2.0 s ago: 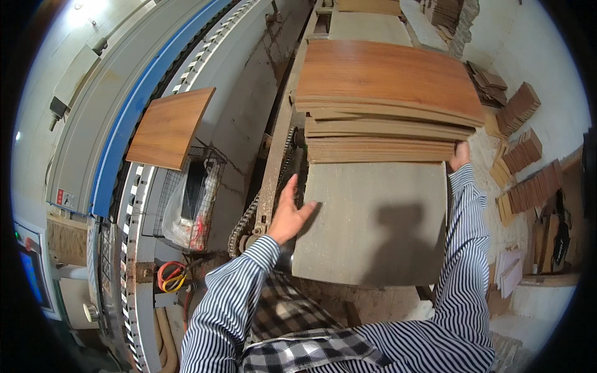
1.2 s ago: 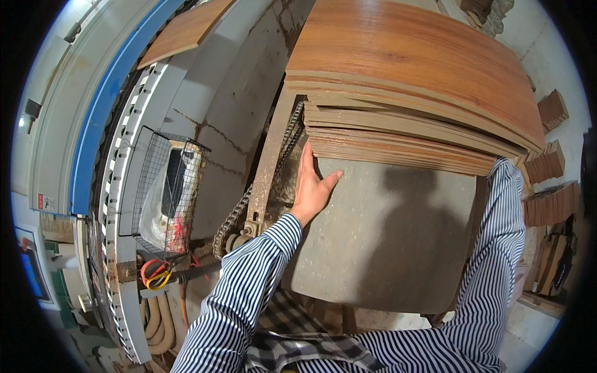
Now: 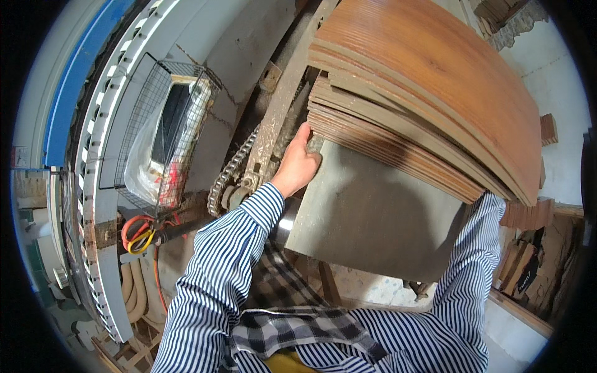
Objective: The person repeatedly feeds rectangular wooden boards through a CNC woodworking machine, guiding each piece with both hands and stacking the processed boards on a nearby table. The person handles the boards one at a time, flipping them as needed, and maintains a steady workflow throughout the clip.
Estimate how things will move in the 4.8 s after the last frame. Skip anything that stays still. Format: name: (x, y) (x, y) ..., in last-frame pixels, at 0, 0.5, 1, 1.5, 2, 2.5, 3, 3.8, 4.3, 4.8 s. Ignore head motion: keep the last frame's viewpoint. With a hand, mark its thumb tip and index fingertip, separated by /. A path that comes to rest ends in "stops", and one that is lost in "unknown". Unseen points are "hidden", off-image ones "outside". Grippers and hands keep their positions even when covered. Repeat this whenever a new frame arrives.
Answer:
stack of brown wooden boards: (415, 117) (409, 181) (418, 285) (373, 346) stops
brown wood-grain board: (438, 79) (426, 149) (452, 181) (441, 272) (163, 363) (95, 358) (87, 351) hidden hidden hidden
brown wood-grain board: hidden hidden hidden hidden (465, 205) (465, 205) (465, 205) (465, 205) (454, 151) (463, 187)
left hand: (315, 153)/(313, 123) (294, 219)/(298, 192) (284, 209)/(280, 127) (294, 280)/(276, 237) (103, 297)/(96, 280) (82, 277)/(84, 280) (80, 279)/(85, 284) (78, 272)/(82, 274) stops
right hand: (509, 154)/(502, 145) (499, 203)/(494, 190) (530, 250)/(529, 223) (500, 297)/(503, 277) (333, 344)/(328, 315) (147, 335)/(143, 317) (147, 314)/(148, 306) (244, 283)/(242, 258) (503, 271)/(509, 253) (491, 295)/(482, 280)

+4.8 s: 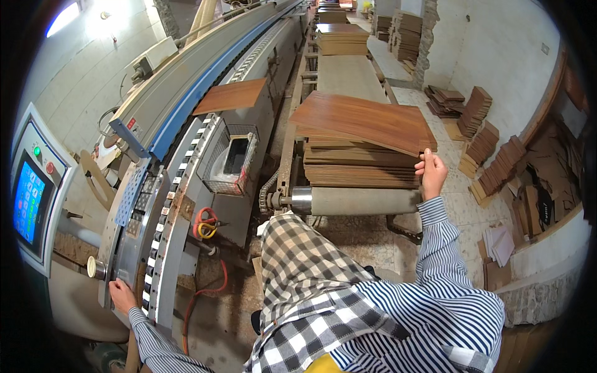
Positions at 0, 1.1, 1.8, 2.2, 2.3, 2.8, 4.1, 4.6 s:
brown wood-grain board: (366, 121) (169, 239) (120, 276) (123, 247) (125, 239) (149, 116) stops
brown wood-grain board: hidden (360, 123) (360, 123) (360, 123) (360, 123) (360, 123) (342, 147) (195, 226)
right hand: (427, 149)/(422, 155) (269, 254)/(258, 254) (209, 294)/(202, 291) (217, 254)/(225, 263) (220, 240)/(230, 253) (265, 180)/(263, 195) (378, 190)/(372, 178) (259, 248)/(250, 236)

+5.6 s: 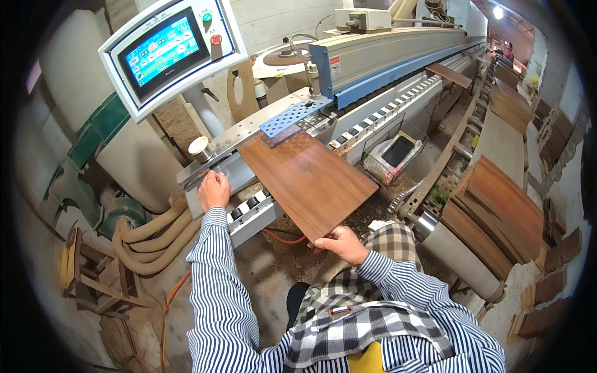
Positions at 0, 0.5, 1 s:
brown wood-grain board: (308, 180) (336, 159) (374, 137)
right hand: (317, 241)/(311, 237) (352, 210)/(350, 219) (416, 191)/(409, 193)

